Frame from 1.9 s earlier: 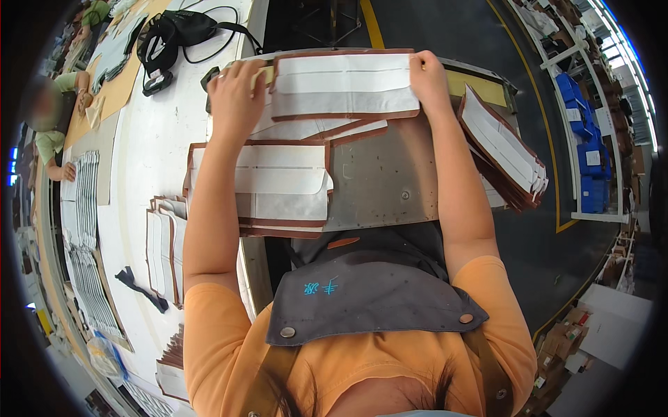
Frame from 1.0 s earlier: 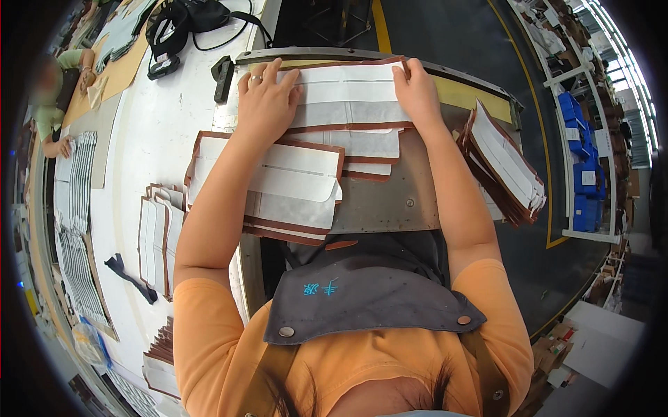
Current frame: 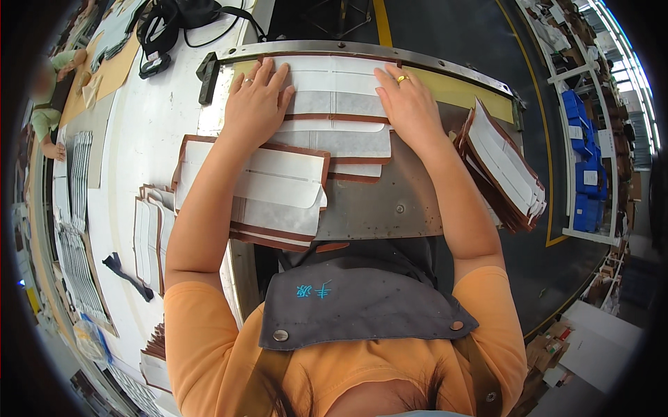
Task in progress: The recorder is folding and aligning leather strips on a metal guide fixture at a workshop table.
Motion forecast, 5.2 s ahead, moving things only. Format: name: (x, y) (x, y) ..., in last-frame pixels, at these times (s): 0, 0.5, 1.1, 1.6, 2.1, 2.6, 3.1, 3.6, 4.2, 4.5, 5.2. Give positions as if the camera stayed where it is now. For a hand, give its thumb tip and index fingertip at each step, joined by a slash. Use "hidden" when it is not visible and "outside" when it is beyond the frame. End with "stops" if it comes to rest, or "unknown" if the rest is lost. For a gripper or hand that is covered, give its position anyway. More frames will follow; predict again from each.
white-lined brown leather panel: (332, 89) (332, 96) (327, 91) (328, 90) (330, 91) (333, 72) (323, 73) (325, 85) (331, 89) (327, 88) (326, 86)
left hand: (287, 87)/(282, 64) (287, 93)/(288, 72) (274, 78)/(274, 63) (271, 80)/(267, 61) (268, 77)/(275, 60) (252, 56)/(242, 35) (272, 69)/(277, 55) (295, 90)/(301, 70) (300, 90)/(303, 68) (297, 92)/(299, 71) (282, 75)/(273, 61)
right hand: (381, 89)/(384, 68) (391, 101)/(383, 77) (376, 89)/(375, 72) (303, 71)/(305, 64) (366, 74)/(373, 62) (339, 52)/(345, 43) (327, 104)/(333, 124) (364, 97)/(367, 74) (368, 96)/(370, 72) (365, 88)/(365, 71) (381, 71)/(378, 65)

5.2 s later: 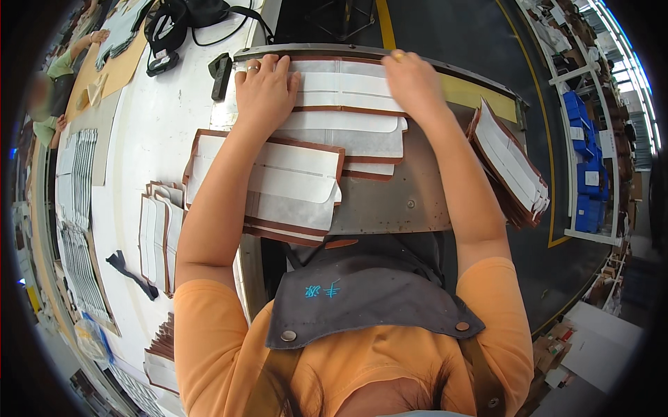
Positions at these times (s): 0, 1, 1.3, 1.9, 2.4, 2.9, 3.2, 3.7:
white-lined brown leather panel: (336, 85) (335, 79) (579, 105) (512, 156) stops
white-lined brown leather panel: (332, 132) (332, 132) (348, 120) (342, 113) (329, 115) (337, 83) stops
left hand: (293, 74)/(284, 60) (253, 52)/(249, 54) (291, 110)/(295, 93) (328, 150)/(337, 137) (344, 190)/(363, 173) (327, 134)/(336, 107) (297, 87)/(288, 66) (298, 85)/(294, 62)
right hand: (389, 71)/(386, 66) (342, 99)/(342, 92) (590, 133)/(597, 125) (390, 116)/(398, 96) (392, 84)/(398, 83) (394, 61)/(399, 47) (401, 62)/(404, 51) (383, 90)/(387, 69)

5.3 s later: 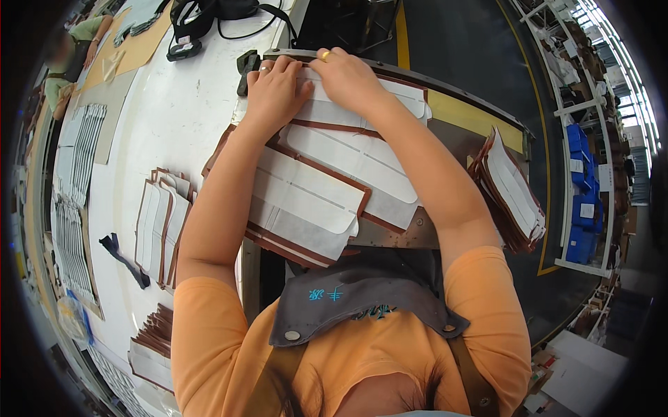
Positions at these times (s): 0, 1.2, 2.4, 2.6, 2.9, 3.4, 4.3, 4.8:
white-lined brown leather panel: (355, 98) (334, 91) (357, 102) (354, 101) (354, 101) (355, 101) (519, 186) (515, 183)
white-lined brown leather panel: (357, 167) (357, 167) (357, 167) (357, 167) (357, 167) (357, 167) (358, 132) (358, 102)
left hand: (308, 86)/(298, 64) (325, 106)/(328, 95) (329, 103)/(336, 83) (330, 104)/(335, 83) (319, 91)/(311, 63) (314, 87)/(305, 66) (333, 125)/(344, 98) (326, 97)/(324, 77)
right hand: (318, 79)/(314, 69) (362, 107)/(367, 94) (393, 109)/(393, 88) (361, 81)/(360, 67) (329, 78)/(317, 68) (404, 95)/(396, 81) (559, 219)/(561, 217) (395, 112)/(400, 91)

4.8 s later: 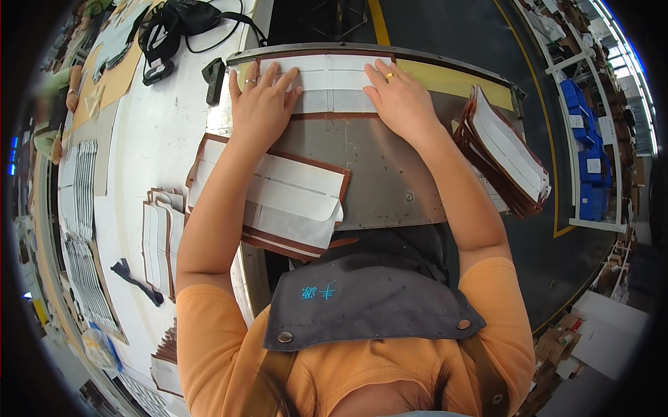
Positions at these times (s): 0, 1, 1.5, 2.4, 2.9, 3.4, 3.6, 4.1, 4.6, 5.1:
white-lined brown leather panel: (329, 87) (330, 89) (319, 91) (345, 38) (329, 82) (328, 82) (328, 82) (329, 86) (332, 85) (324, 87)
left hand: (294, 88)/(290, 69) (290, 92)/(290, 72) (276, 84)/(261, 58) (298, 67)/(297, 43) (306, 97)/(308, 72) (306, 95)/(308, 69) (306, 95)/(307, 69) (304, 97)/(305, 73) (299, 94)/(283, 64) (294, 83)/(277, 60)
right hand: (368, 89)/(370, 66) (371, 91)/(371, 69) (347, 81)/(348, 63) (368, 26)/(370, 29) (368, 92)/(366, 71) (369, 82)/(364, 63) (371, 89)/(368, 69) (371, 88)/(367, 71) (294, 72)/(284, 59) (358, 70)/(351, 64)

